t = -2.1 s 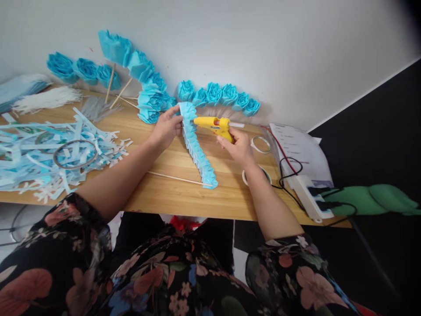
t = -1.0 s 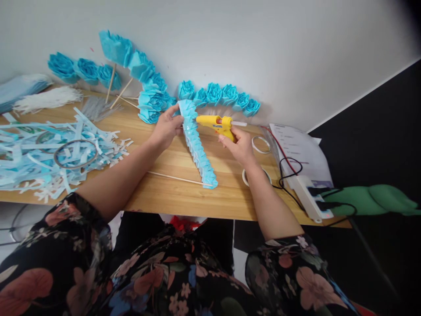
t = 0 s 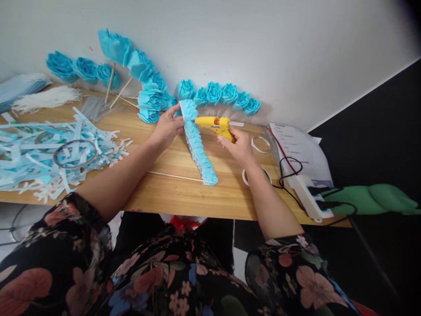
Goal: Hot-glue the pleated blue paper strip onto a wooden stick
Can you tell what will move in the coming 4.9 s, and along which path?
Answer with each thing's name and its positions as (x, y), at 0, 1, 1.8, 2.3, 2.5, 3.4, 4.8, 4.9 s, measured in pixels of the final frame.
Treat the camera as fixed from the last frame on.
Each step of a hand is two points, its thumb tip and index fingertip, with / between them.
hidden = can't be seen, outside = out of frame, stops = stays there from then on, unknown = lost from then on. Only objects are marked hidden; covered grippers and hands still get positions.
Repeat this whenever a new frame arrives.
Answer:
left hand: (191, 121)/(188, 104) (188, 118)/(186, 105) (189, 123)/(192, 112) (187, 117)/(189, 110) (188, 114)/(189, 111) (189, 120)/(189, 107) (188, 123)/(187, 115) (187, 122)/(187, 115)

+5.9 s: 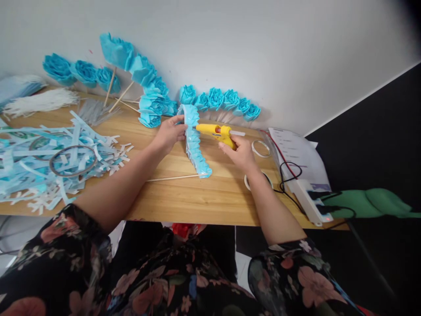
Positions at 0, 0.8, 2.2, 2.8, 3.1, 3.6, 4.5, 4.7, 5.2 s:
pleated blue paper strip: (193, 140) (194, 139) (192, 136) (193, 134) (193, 134) (192, 133) (193, 131) stops
thin wooden stick: (174, 178) (174, 177) (173, 175) (172, 173) (173, 173) (172, 172) (172, 171) stops

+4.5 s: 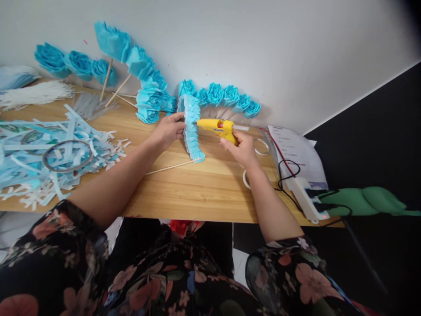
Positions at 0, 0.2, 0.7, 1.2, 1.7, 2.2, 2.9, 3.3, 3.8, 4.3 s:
pleated blue paper strip: (191, 127) (191, 126) (190, 124) (190, 123) (189, 123) (193, 122) (190, 120) stops
thin wooden stick: (170, 168) (169, 167) (168, 165) (169, 166) (169, 164) (172, 160) (169, 156) (171, 153) stops
left hand: (189, 127)/(194, 118) (188, 125)/(191, 117) (187, 124)/(189, 114) (188, 123)/(187, 119) (185, 119)/(185, 120) (191, 126)/(190, 116) (188, 123)/(187, 113) (189, 120)/(187, 113) (189, 126)/(186, 111) (187, 123)/(185, 111)

